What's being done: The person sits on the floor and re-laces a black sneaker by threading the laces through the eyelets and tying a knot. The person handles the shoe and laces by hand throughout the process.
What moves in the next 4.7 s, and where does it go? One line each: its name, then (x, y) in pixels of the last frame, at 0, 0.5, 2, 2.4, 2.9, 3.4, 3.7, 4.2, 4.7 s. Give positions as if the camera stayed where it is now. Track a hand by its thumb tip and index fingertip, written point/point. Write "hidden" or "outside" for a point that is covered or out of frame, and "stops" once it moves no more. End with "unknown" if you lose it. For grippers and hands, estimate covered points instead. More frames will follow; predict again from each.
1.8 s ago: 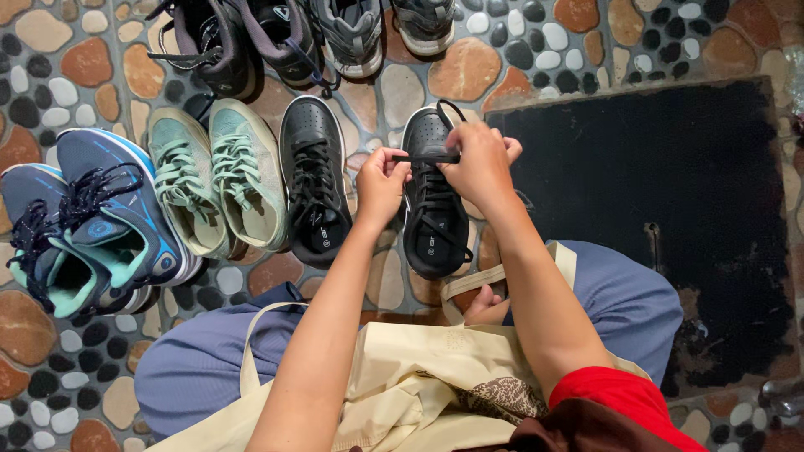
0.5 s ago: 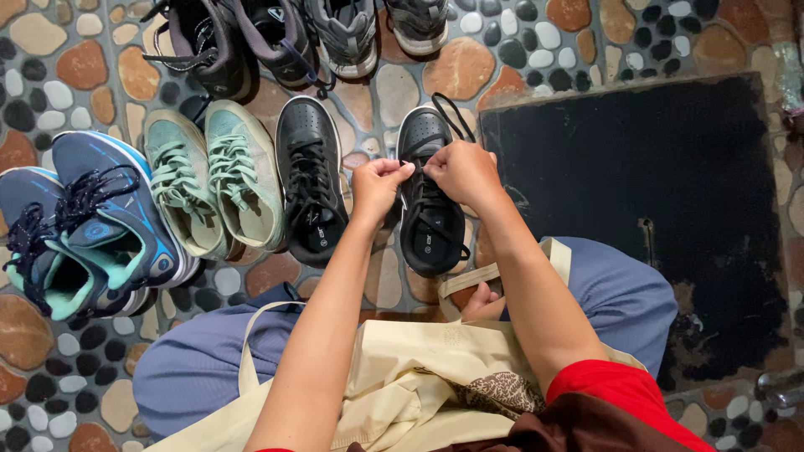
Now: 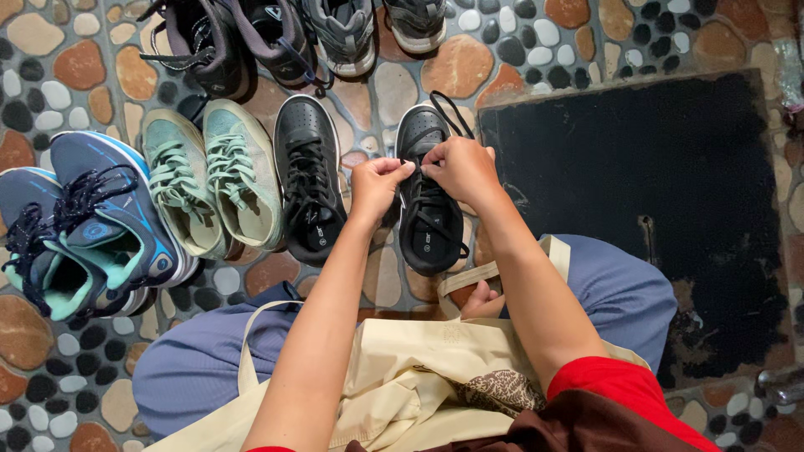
black shoelace: (420, 164) (419, 165) (419, 165) (403, 163) (416, 163) (427, 168) (427, 167) (429, 166) (421, 162)
left hand: (411, 167)/(406, 166) (412, 164)/(405, 168) (364, 117)/(362, 121) (292, 154)/(286, 172) (390, 142)/(388, 144) (416, 156)/(407, 155) (420, 142)/(410, 150) (417, 162)/(404, 166) (402, 162)/(400, 172)
right hand: (425, 172)/(427, 166) (423, 171)/(427, 166) (507, 169)/(508, 168) (503, 168)/(500, 166) (439, 171)/(450, 174) (440, 171)/(452, 176) (439, 171)/(451, 176) (444, 172)/(450, 174) (433, 158)/(436, 164)

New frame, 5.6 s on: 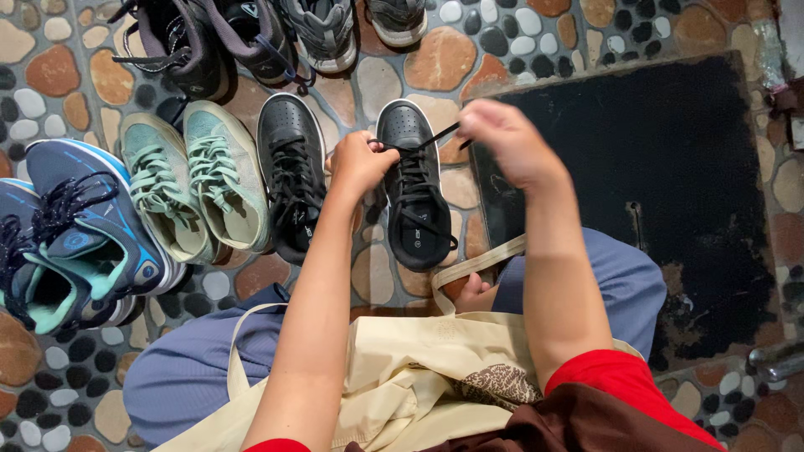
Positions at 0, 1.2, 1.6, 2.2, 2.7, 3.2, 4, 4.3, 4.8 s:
black shoelace: (418, 149) (412, 155) (427, 147) (435, 156) (415, 158) (419, 158) (454, 120) (460, 107) (469, 105)
left hand: (394, 154)/(380, 153) (395, 151)/(374, 149) (398, 158)/(375, 157) (398, 158)/(389, 154) (389, 147)/(387, 153) (403, 159)/(384, 156) (444, 112)/(452, 119) (448, 96)/(460, 89) (447, 97)/(458, 103)
right hand: (468, 117)/(465, 126) (425, 161)/(430, 159) (469, 134)/(475, 133) (508, 155)/(511, 154) (425, 166)/(436, 167) (439, 146)/(435, 159) (466, 125)/(467, 118) (468, 124)/(472, 119) (482, 123)/(485, 114)

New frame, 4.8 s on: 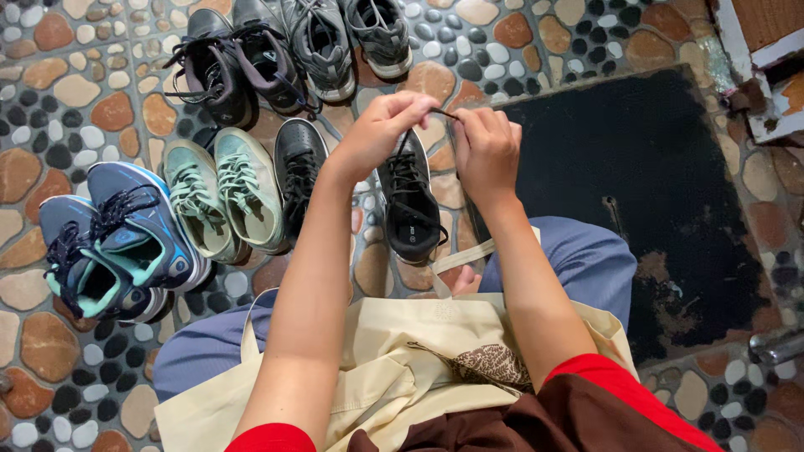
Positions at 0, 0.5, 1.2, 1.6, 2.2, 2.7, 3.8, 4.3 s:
black shoelace: (442, 113) (427, 112) (467, 131) (440, 153) (440, 158) (440, 159) (443, 162) (431, 168)
left hand: (423, 105)/(434, 113) (404, 72)/(419, 72) (450, 80)/(449, 63) (409, 178)/(415, 175) (414, 186)/(415, 179) (419, 187)/(421, 185) (408, 183)/(409, 180) (371, 171)/(369, 170)
right hand: (454, 127)/(456, 120) (446, 159)/(448, 157) (438, 172)/(438, 170) (430, 172)/(434, 175) (427, 172)/(432, 175) (428, 177)/(432, 180) (417, 194)/(427, 184) (419, 192)/(428, 186)

